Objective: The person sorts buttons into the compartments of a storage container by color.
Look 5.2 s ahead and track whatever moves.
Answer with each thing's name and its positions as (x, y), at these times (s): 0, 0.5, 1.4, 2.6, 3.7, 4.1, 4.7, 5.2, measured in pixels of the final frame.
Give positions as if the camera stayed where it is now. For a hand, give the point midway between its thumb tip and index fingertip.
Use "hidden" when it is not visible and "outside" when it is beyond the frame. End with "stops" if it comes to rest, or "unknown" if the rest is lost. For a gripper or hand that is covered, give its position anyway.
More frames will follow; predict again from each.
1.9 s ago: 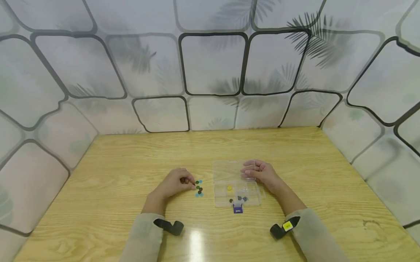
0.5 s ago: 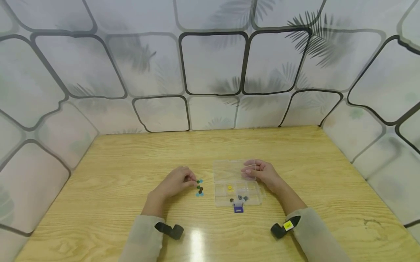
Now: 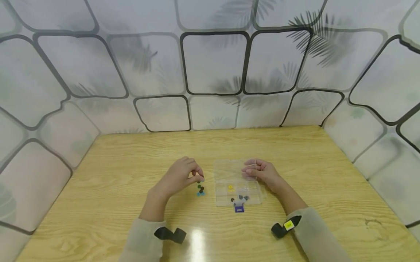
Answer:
dark brown button: hidden (219, 183) (230, 197) stops
green button: (199, 182) (199, 182) (199, 182) (199, 182) (199, 182) (199, 181) (200, 180) (209, 181)
left hand: (203, 179) (220, 184) (232, 192) (200, 176) (200, 182) (200, 182) (200, 180) (209, 182)

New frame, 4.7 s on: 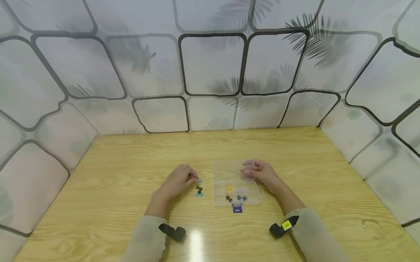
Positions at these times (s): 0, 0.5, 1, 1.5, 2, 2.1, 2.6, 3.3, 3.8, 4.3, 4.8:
green button: (198, 180) (207, 181) (218, 188) (221, 191) stops
left hand: (198, 180) (207, 182) (217, 187) (221, 190) (220, 188) (219, 186) (207, 178) (197, 181) (198, 185) stops

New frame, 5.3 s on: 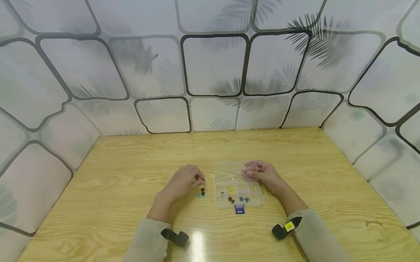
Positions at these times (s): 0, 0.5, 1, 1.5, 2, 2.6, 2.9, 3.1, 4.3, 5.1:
green button: (204, 180) (214, 184) (220, 187) stops
light blue button: (198, 196) (198, 196) (198, 196) (198, 196) (198, 196) (199, 194) (200, 194) (199, 195) (203, 191) (222, 196)
left hand: (205, 182) (215, 185) (221, 187) (210, 185) (200, 194) (200, 196) (200, 196) (200, 196) (204, 191) (222, 195)

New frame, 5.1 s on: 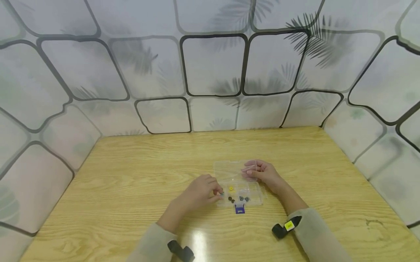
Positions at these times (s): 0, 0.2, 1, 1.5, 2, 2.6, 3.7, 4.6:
dark brown button: (203, 193) (203, 193) (203, 193) (203, 193) (204, 191) (204, 191) (224, 194) (232, 201)
left hand: (222, 195) (223, 196) (206, 187) (205, 191) (205, 193) (205, 192) (225, 195) (230, 196)

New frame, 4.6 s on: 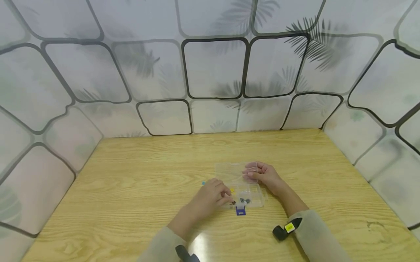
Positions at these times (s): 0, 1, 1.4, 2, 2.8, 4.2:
dark brown button: hidden (203, 189) (203, 189) (203, 189) (204, 186) (232, 201)
left hand: (231, 197) (205, 179) (204, 183) (205, 189) (205, 187) (232, 199)

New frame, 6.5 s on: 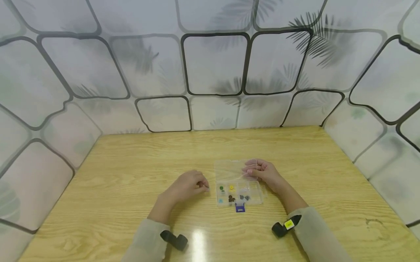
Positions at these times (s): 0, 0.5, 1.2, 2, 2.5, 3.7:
light blue button: (208, 189) (215, 190) (224, 201) stops
left hand: (208, 189) (214, 190) (220, 191) (207, 182) stops

